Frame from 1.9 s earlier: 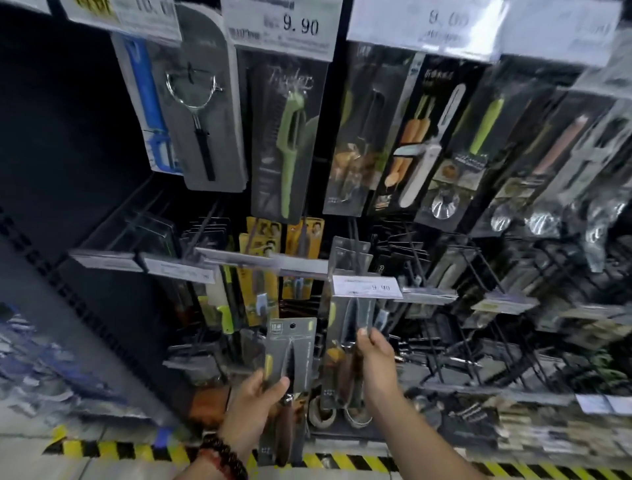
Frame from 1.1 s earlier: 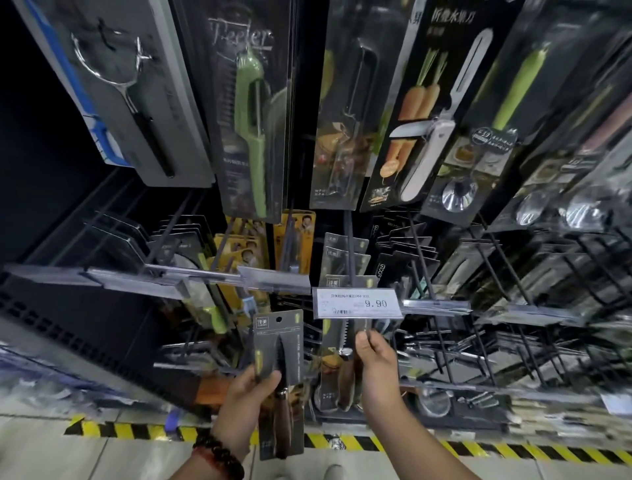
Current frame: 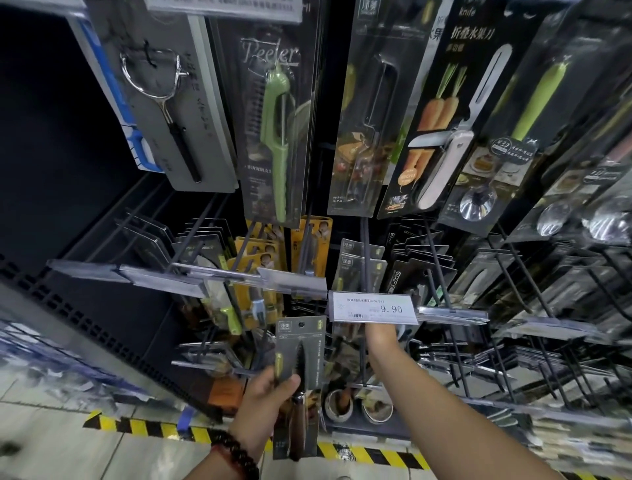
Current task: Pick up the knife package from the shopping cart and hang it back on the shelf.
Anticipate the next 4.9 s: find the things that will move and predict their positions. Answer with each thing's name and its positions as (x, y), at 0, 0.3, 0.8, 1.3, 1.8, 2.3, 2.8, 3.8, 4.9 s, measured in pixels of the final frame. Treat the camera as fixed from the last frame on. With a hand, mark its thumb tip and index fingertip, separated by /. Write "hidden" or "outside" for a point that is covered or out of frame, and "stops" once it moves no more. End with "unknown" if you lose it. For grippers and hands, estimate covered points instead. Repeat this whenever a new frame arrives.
gray knife package with brown-handled knife: (298, 386) (329, 378) (352, 360) (351, 335) (350, 320) (350, 326) (350, 326) hidden hidden
left hand: (298, 373)/(303, 365) (325, 375)/(334, 362) (330, 347)/(307, 308) (306, 292)/(293, 249) (300, 289)/(295, 251) (274, 359)/(275, 324) outside unknown
right hand: (364, 306)/(356, 310) (369, 322)/(362, 321) (371, 335)/(367, 341) (368, 308)/(364, 304) (372, 286)/(362, 291) (372, 341)/(365, 341) outside unknown

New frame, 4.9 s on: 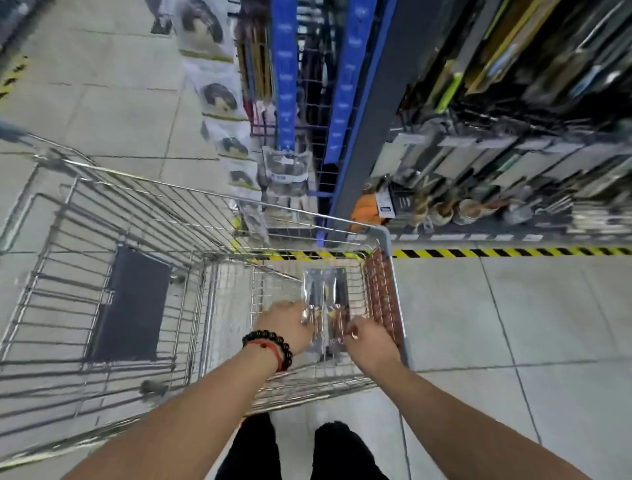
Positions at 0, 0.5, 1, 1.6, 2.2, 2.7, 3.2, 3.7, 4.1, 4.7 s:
gray knife package with brown-handled knife: (313, 309) (312, 308) (299, 302) (345, 260) outside outside outside outside outside (608, 84)
gray knife package with brown-handled knife: (337, 309) (334, 307) (336, 309) (404, 268) outside outside outside outside outside (617, 72)
left hand: (309, 321)/(304, 310) (314, 312)/(297, 309) (312, 315)/(297, 308) (354, 265)/(351, 265) outside outside outside outside outside (629, 60)/(603, 75)
right hand: (346, 338)/(344, 335) (334, 316)/(343, 314) (331, 319)/(343, 313) (388, 266)/(404, 270) outside outside outside outside outside outside/(597, 58)

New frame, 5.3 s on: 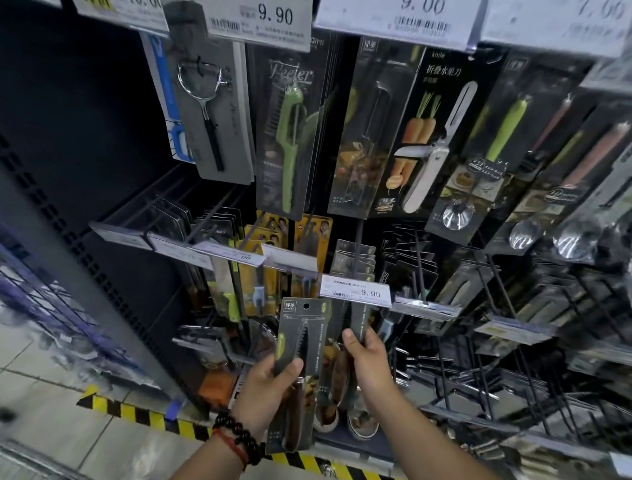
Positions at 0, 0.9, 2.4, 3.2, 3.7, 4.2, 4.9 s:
gray knife package with brown-handled knife: (299, 373) (314, 365) (341, 343) (341, 346) (338, 343) (339, 333) (338, 315)
left hand: (302, 356)/(306, 352) (317, 351)/(319, 350) (293, 274)/(294, 240) stops
right hand: (342, 328)/(341, 320) (348, 326)/(343, 323) (353, 309)/(348, 311) (358, 305)/(351, 300) (359, 300)/(353, 292) (357, 305)/(354, 295) (363, 292)/(363, 297)

